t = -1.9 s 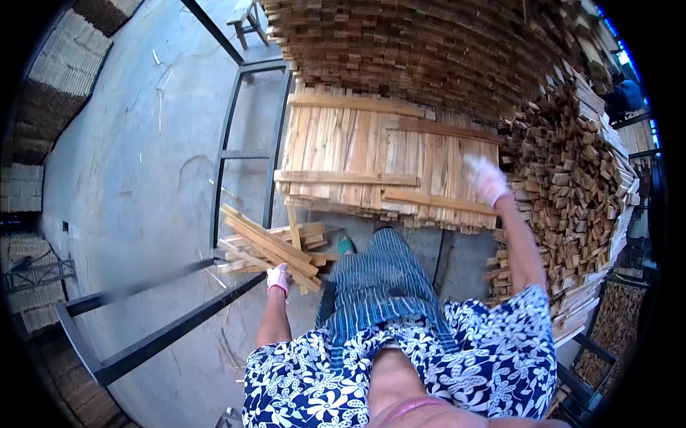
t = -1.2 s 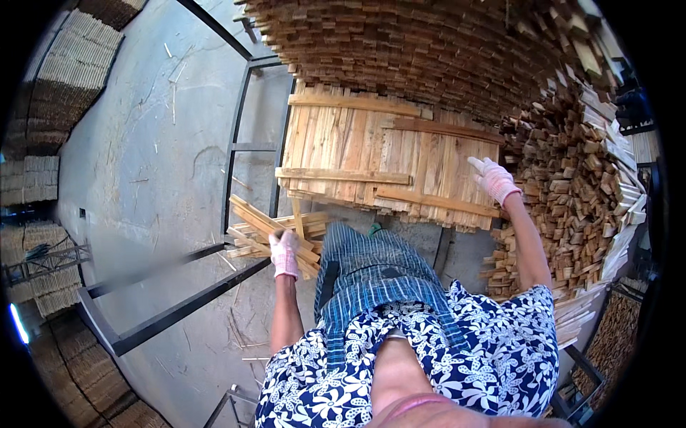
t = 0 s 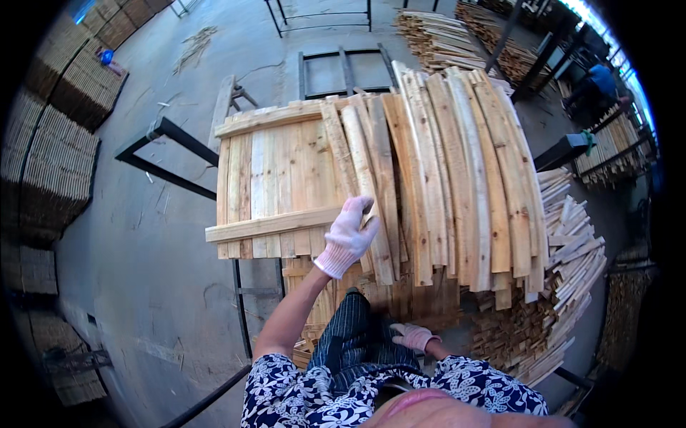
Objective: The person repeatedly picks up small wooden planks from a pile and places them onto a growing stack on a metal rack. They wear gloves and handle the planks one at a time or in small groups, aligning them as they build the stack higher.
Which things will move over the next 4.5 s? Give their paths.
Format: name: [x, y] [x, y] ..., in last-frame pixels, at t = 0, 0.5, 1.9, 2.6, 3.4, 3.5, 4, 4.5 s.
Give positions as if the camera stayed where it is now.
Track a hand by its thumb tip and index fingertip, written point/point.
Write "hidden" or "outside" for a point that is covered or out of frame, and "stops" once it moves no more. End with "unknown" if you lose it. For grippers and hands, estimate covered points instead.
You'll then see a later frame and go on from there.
pale knotty wooden plank: hidden hidden [300, 150] [342, 183] [283, 166] [282, 168] [274, 180] [274, 180]
light wooden plank: [367, 182] [367, 182] [367, 182] [432, 183] [345, 178] [316, 182] [293, 182] [293, 182]
tan wooden plank: [343, 160] [343, 160] [343, 160] [343, 160] [343, 160] [343, 160] [420, 182] [441, 179]
grayish wooden plank: [383, 177] [383, 177] [383, 177] [383, 177] [383, 177] [383, 177] [450, 184] [508, 180]
left hand: [377, 217]/[371, 200] [479, 203]/[433, 174] [327, 213]/[300, 203] [318, 217]/[292, 194] [300, 208]/[273, 196] [291, 206]/[272, 201] [418, 196]/[391, 178] [450, 188]/[414, 173]
right hand: [393, 338]/[392, 324] [463, 345]/[449, 332] [486, 230]/[487, 209] [441, 225]/[439, 200] [333, 209]/[346, 179] [314, 211]/[324, 187] [456, 219]/[460, 202] [512, 224]/[523, 192]

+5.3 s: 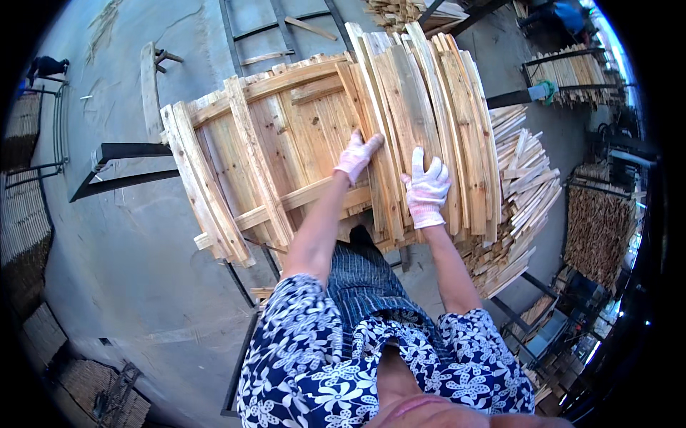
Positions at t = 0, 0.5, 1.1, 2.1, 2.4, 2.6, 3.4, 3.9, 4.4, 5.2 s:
pale knotty wooden plank: [193, 184] [193, 184] [193, 184] [193, 184] [193, 184] [191, 180] [189, 189] [193, 194] [177, 188] [177, 188]
grayish wooden plank: [415, 118] [412, 120] [319, 136] [282, 139] [274, 146] [231, 163] [228, 164] [228, 161] [259, 154] [252, 152]
bunch of orange-brown planks: [372, 144] [317, 147] [287, 132] [229, 155] [207, 176] stops
left hand: [375, 136]/[354, 129] [328, 137]/[305, 133] [312, 134]/[271, 117] [236, 157]/[217, 141] [222, 169]/[199, 164] [194, 189]/[188, 189] [181, 156]/[173, 164] [191, 152]/[174, 160] [251, 274]/[254, 273] [219, 279]/[204, 282]
right hand: [404, 176]/[421, 147] [416, 173]/[426, 149] [323, 155]/[334, 133] [292, 164]/[304, 131] [278, 154]/[296, 123] [242, 172]/[254, 140] [237, 180]/[243, 146] [233, 186]/[240, 150] [262, 162]/[265, 132] [243, 161]/[251, 134]

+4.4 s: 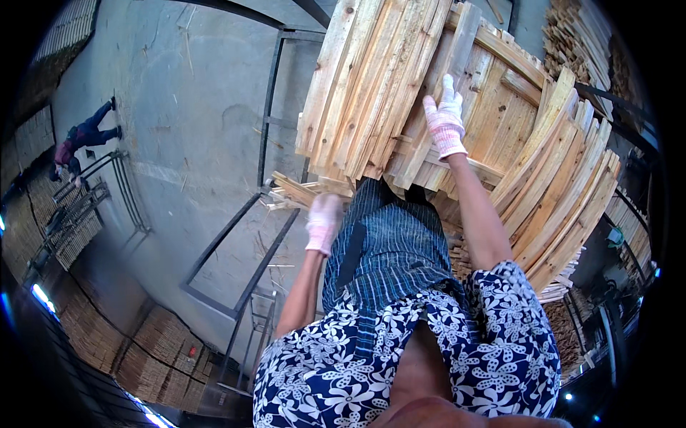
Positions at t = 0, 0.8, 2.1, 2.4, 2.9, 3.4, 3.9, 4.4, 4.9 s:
grayish wooden plank: [441, 94] [434, 86] [411, 83] [411, 83] hidden hidden hidden hidden hidden
pair of wooden planks: hidden [534, 143] [493, 117] [470, 104] [419, 66] [415, 70] [412, 75] stops
small bunch of pale planks: hidden hidden [535, 174] [521, 161] [483, 121] [478, 114] [443, 89] [434, 83] [464, 105]
left hand: [331, 191]/[330, 190] [281, 172]/[258, 164] [493, 139]/[481, 124] [471, 124]/[452, 90] [412, 113]/[408, 83] [415, 119]/[414, 92] [315, 75]/[304, 74] stops
right hand: [427, 99]/[450, 76] [408, 82]/[436, 66] [504, 192]/[538, 195] [500, 191]/[529, 184] [483, 138]/[504, 125] [475, 124]/[488, 109] [436, 98]/[467, 85] [414, 101]/[449, 76] [444, 115]/[481, 101]

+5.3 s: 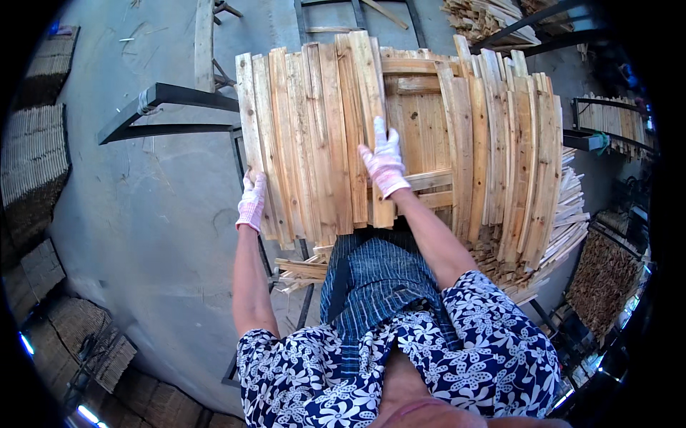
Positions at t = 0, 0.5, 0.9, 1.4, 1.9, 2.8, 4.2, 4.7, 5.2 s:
yellowish wooden plank: [375, 128] [411, 137] [459, 153] [389, 130] [384, 131] [384, 131] [384, 131] [384, 131] hidden
whitish wooden plank: hidden hidden hidden hidden [457, 121] [406, 134] [368, 127] [357, 125] [363, 133]
broad tan wooden plank: hidden hidden hidden hidden hidden [522, 178] [549, 173] [376, 124] [382, 132]
knotty wooden plank: hidden hidden hidden hidden hidden hidden hidden [520, 151] [427, 136]
left hand: [261, 172]/[248, 168] [264, 175]/[243, 168] [264, 174]/[242, 167] [266, 175]/[241, 167] [269, 171]/[244, 159] [442, 142]/[424, 121] [417, 132]/[403, 107] [412, 138]/[396, 113] [335, 166]/[325, 152]
right hand: [361, 149]/[379, 119] [402, 162]/[415, 135] [447, 183]/[461, 161] [395, 149]/[401, 130] [473, 167]/[483, 144] [556, 165]/[568, 159] [575, 166]/[581, 150] [531, 152]/[530, 129] [425, 117]/[436, 92]

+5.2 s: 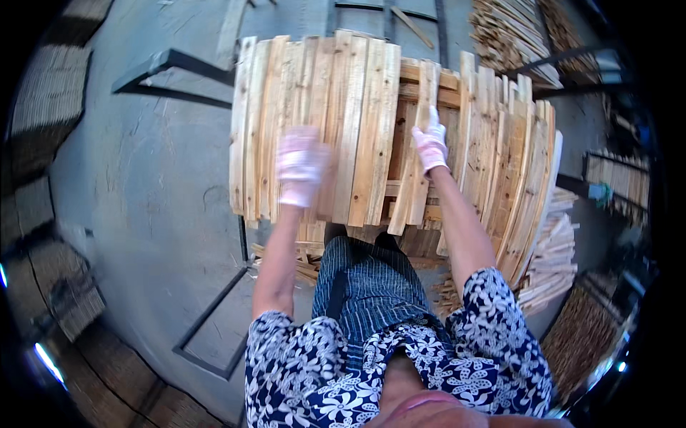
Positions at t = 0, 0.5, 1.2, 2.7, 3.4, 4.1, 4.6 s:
knotty wooden plank: [416, 148] [418, 146] [404, 131] [404, 131] hidden hidden hidden
bunch of thin wooden planks: hidden hidden [517, 182] [505, 183] [341, 140] [350, 147] [351, 146]
bunch of mixed wooden planks: hidden hidden [558, 202] [549, 203] [444, 139] [443, 134] [449, 133]
left hand: [309, 149]/[305, 134] [265, 172]/[244, 165] [515, 256]/[495, 237] [506, 252]/[489, 220] [366, 210]/[335, 191] [370, 172]/[339, 142] [370, 171]/[341, 142]
right hand: [414, 126]/[433, 105] [431, 136]/[437, 114] [547, 209]/[560, 196] [540, 229]/[546, 206] [434, 171]/[452, 152] [434, 133]/[447, 128] [463, 157]/[463, 130]

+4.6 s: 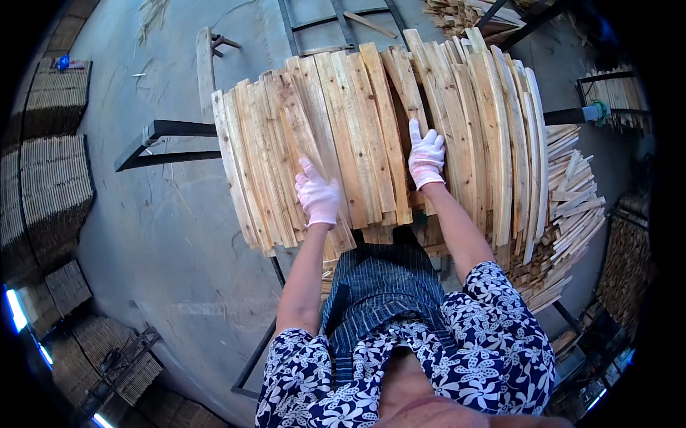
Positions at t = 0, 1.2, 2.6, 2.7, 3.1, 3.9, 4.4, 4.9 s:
bunch of thin wooden planks: [311, 160] [303, 164] [295, 149] [292, 148] [291, 150] [295, 160] stops
bunch of mixed wooden planks: [402, 126] [388, 126] [373, 130] [373, 130] [373, 130] [373, 130] hidden hidden
bundle of pale planks: hidden hidden hidden hidden hidden [415, 122] [414, 145] [328, 159]
bundle of long planks: hidden hidden hidden hidden hidden [449, 147] [470, 145] [373, 161]
left hand: [331, 180]/[297, 158] [314, 186]/[283, 172] [316, 179]/[293, 159] [317, 176]/[292, 160] [311, 172]/[288, 157] [433, 141]/[404, 139] [428, 156]/[404, 143] [345, 175]/[316, 165]
right hand: [422, 147]/[416, 120] [385, 135]/[394, 115] [395, 144]/[398, 124] [392, 143]/[396, 123] [402, 135]/[403, 121] [438, 160]/[452, 137] [485, 165]/[474, 137] [366, 169]/[376, 142]

